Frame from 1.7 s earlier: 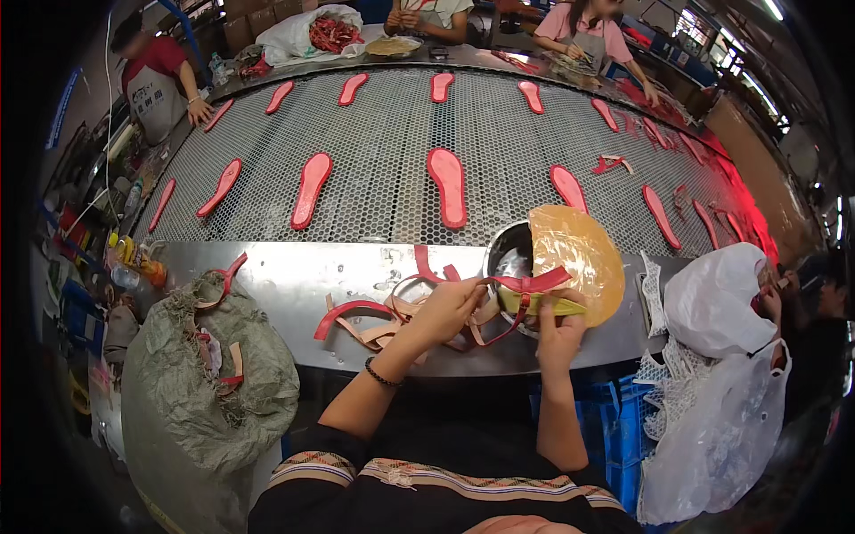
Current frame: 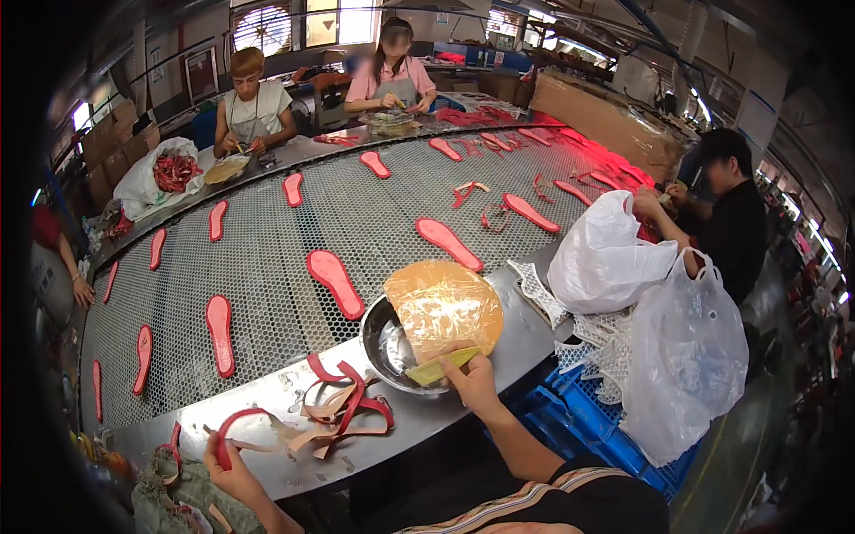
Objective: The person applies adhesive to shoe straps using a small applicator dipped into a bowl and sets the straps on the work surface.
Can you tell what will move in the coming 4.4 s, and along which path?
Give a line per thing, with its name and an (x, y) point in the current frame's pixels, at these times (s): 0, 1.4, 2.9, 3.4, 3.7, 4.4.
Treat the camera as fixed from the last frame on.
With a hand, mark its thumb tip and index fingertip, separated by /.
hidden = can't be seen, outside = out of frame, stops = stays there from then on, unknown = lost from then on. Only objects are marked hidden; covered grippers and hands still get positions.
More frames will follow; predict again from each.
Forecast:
yellow-green glue applicator: (442, 366) (416, 367) (412, 365) (434, 367) (459, 370) (417, 366)
red and tan sandal strap: (251, 422) (312, 398) (369, 427) (381, 348) (436, 240) (401, 238)
left hand: (227, 444)/(217, 435) (317, 442)/(304, 428) (377, 377)/(379, 386) (358, 282)/(364, 291) (414, 235)/(376, 210) (216, 522)/(212, 526)
right hand: (441, 359)/(442, 352) (416, 362)/(419, 357) (411, 361)/(413, 355) (430, 366)/(433, 360) (444, 368)/(447, 364) (419, 359)/(421, 354)

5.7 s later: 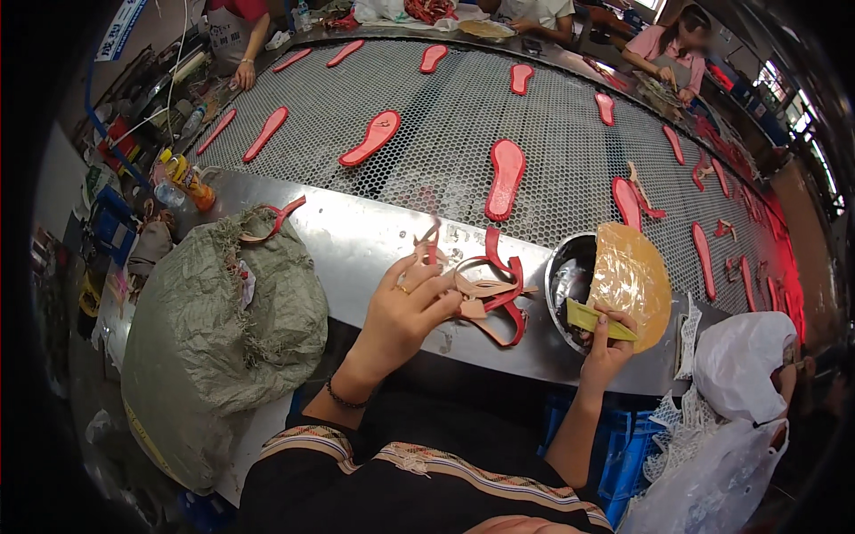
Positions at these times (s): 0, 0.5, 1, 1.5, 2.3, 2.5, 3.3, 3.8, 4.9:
yellow-green glue applicator: (600, 320) (598, 322) (571, 317) (579, 317) (604, 328) (587, 317) (590, 335) (592, 339) (601, 333)
red and tan sandal strap: (430, 254) (411, 269) (504, 315) (509, 320) (515, 280) (514, 275) (714, 211) (712, 271) (712, 271)
red and tan strap with buckle: hidden (325, 273) (337, 286) (337, 286) (337, 286) (337, 286) (337, 286) (337, 286) (429, 272)
left hand: (440, 301)/(447, 292) (389, 281)/(397, 272) (480, 348)/(485, 339) (492, 366)/(503, 360) (510, 300)/(524, 293) (506, 299)/(521, 292) (678, 254)/(720, 234) (437, 297)/(436, 259) (431, 302)/(432, 272)
right hand: (604, 316)/(612, 314) (602, 317)/(608, 314) (576, 315)/(576, 311) (582, 312)/(590, 310) (601, 319)/(602, 315) (596, 312)/(595, 308) (595, 332)/(600, 331) (593, 332)/(596, 329) (606, 325)/(609, 321)

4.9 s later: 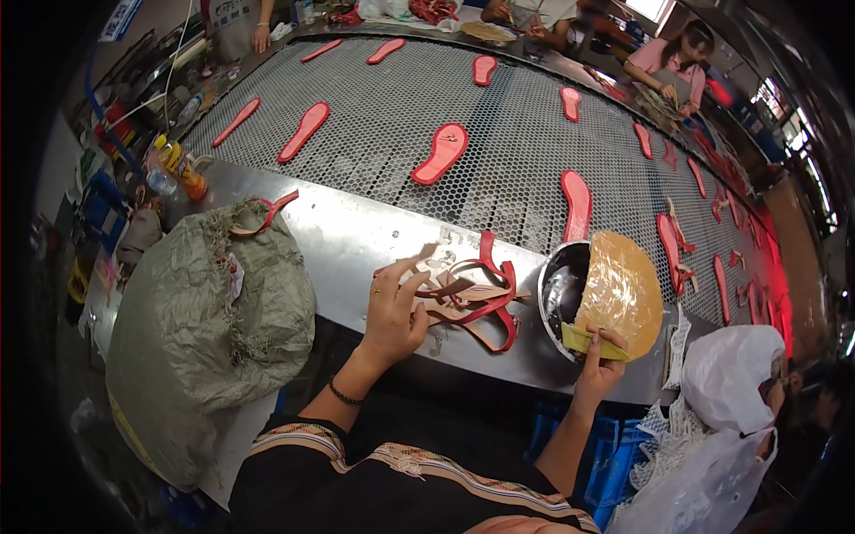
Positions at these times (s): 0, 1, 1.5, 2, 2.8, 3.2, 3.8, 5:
yellow-green glue applicator: (593, 343) (581, 331) (601, 337) (590, 335) (580, 341) (586, 352) (585, 355) (607, 352)
red and tan strap with buckle: (425, 274) (522, 357) (533, 360) (527, 356) (501, 293) (515, 293) (709, 287) (709, 287)
long red and tan T-strap: (474, 310) (474, 310) (474, 310) (474, 310) (474, 310) (474, 310) (474, 310) (479, 252)
left hand: (424, 304)/(427, 274) (493, 387)/(496, 373) (507, 385)/(502, 369) (499, 388)/(500, 372) (501, 310)/(519, 289) (511, 319)/(529, 299) (639, 265)/(668, 230) (440, 304)/(447, 295)
right hand: (598, 336)/(602, 332) (581, 329)/(583, 325) (594, 329)/(597, 325) (588, 327)/(589, 324) (582, 331)/(592, 340) (585, 342)/(593, 344) (585, 349)/(596, 348) (613, 351)/(623, 344)

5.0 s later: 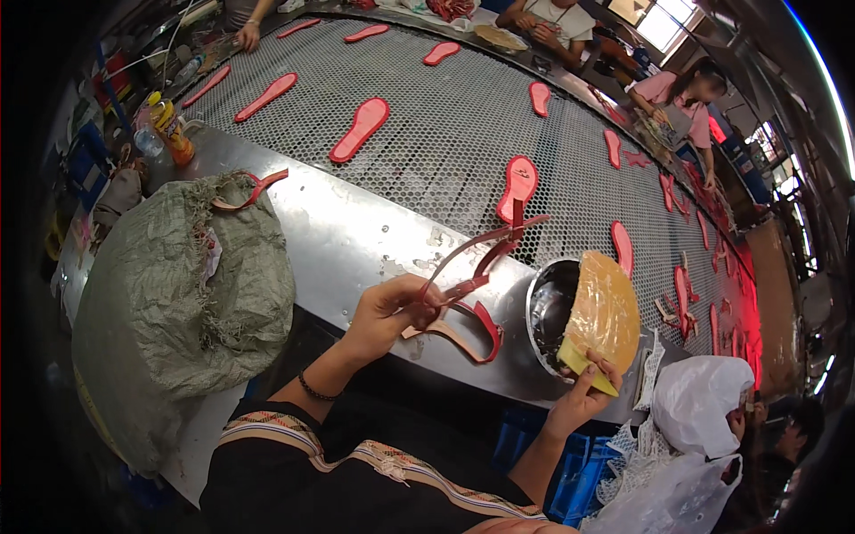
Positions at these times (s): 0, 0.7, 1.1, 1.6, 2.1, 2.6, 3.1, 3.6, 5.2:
yellow-green glue applicator: (588, 367) (594, 379) (545, 335) (551, 335) (568, 328) (555, 336) (561, 336) (547, 331) (569, 331)
long red and tan T-strap: (474, 256) (411, 268) (436, 292) (441, 281) (438, 279) (429, 268) (513, 250) (503, 263) (548, 208)
left hand: (428, 306)/(436, 298) (423, 295)/(430, 302) (486, 287)/(497, 293) (504, 293)/(502, 295) (502, 294)/(499, 297) (484, 257)/(491, 266) (476, 241)/(478, 257) (465, 238)/(465, 264) (525, 256)/(515, 280)
right hand: (594, 367)/(604, 360) (617, 376)/(610, 370) (555, 341)/(557, 336) (555, 335)/(554, 331) (567, 327)/(567, 322) (560, 335)/(560, 330) (567, 335)/(565, 328) (555, 333)/(554, 327) (570, 335)/(573, 336)

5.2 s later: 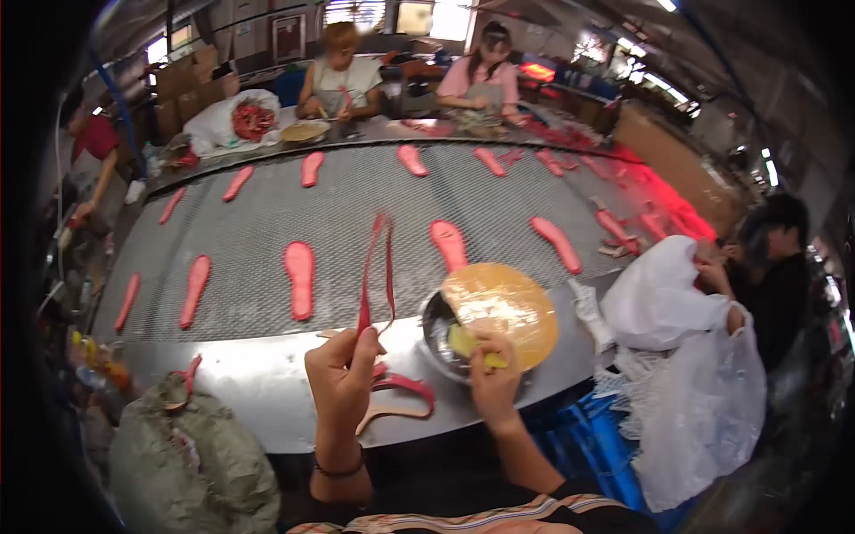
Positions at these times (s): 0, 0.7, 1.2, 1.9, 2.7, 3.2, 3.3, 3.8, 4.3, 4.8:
yellow-green glue applicator: (476, 347) (482, 349) (460, 363) (463, 361) (476, 358) (470, 358) (478, 354) (476, 354) (475, 351) (473, 347)
long red and tan T-strap: (377, 274) (528, 219) stops
red and tan forked heel strap: (345, 341) (345, 341) (357, 348) (321, 359) (351, 376) (360, 379) (363, 360) (405, 341) (413, 369) (417, 368)
left hand: (368, 328)/(381, 347) (324, 380)/(309, 356) (372, 382)/(373, 364) (320, 368)/(324, 360) (337, 365)/(342, 365) (354, 368)/(352, 366) (355, 349)/(352, 348) (404, 319)/(400, 334) (423, 344)/(410, 362) (423, 338)/(415, 357)
right hand: (480, 349)/(482, 348) (489, 345)/(491, 340) (460, 364)/(461, 355) (462, 362)/(463, 353) (479, 353)/(478, 350) (475, 353)/(474, 349) (480, 351)/(480, 348) (485, 348)/(483, 346) (488, 342)/(488, 338) (482, 338)/(480, 336)

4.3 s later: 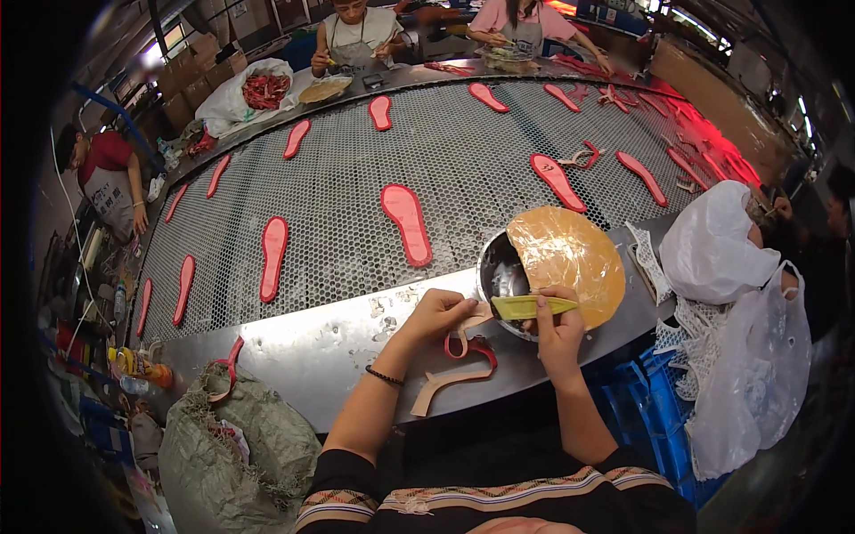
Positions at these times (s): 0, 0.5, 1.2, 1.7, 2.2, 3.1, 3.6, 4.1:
red and tan forked heel strap: (464, 328) (468, 326) (477, 319) (477, 312) (482, 311) (465, 301) (469, 175) (514, 149)
left hand: (474, 301)/(460, 321) (474, 295)/(466, 316) (472, 289)/(464, 301) (468, 299)/(466, 303) (474, 301)/(469, 301) (453, 286)/(451, 289) (502, 204)/(498, 174) (467, 371)/(457, 331)
right hand: (545, 297)/(544, 293) (538, 293)/(536, 290) (539, 294)/(538, 292) (530, 304)/(531, 299) (534, 296)/(533, 288) (535, 307)/(534, 298) (534, 310)/(535, 302) (530, 316)/(533, 304)

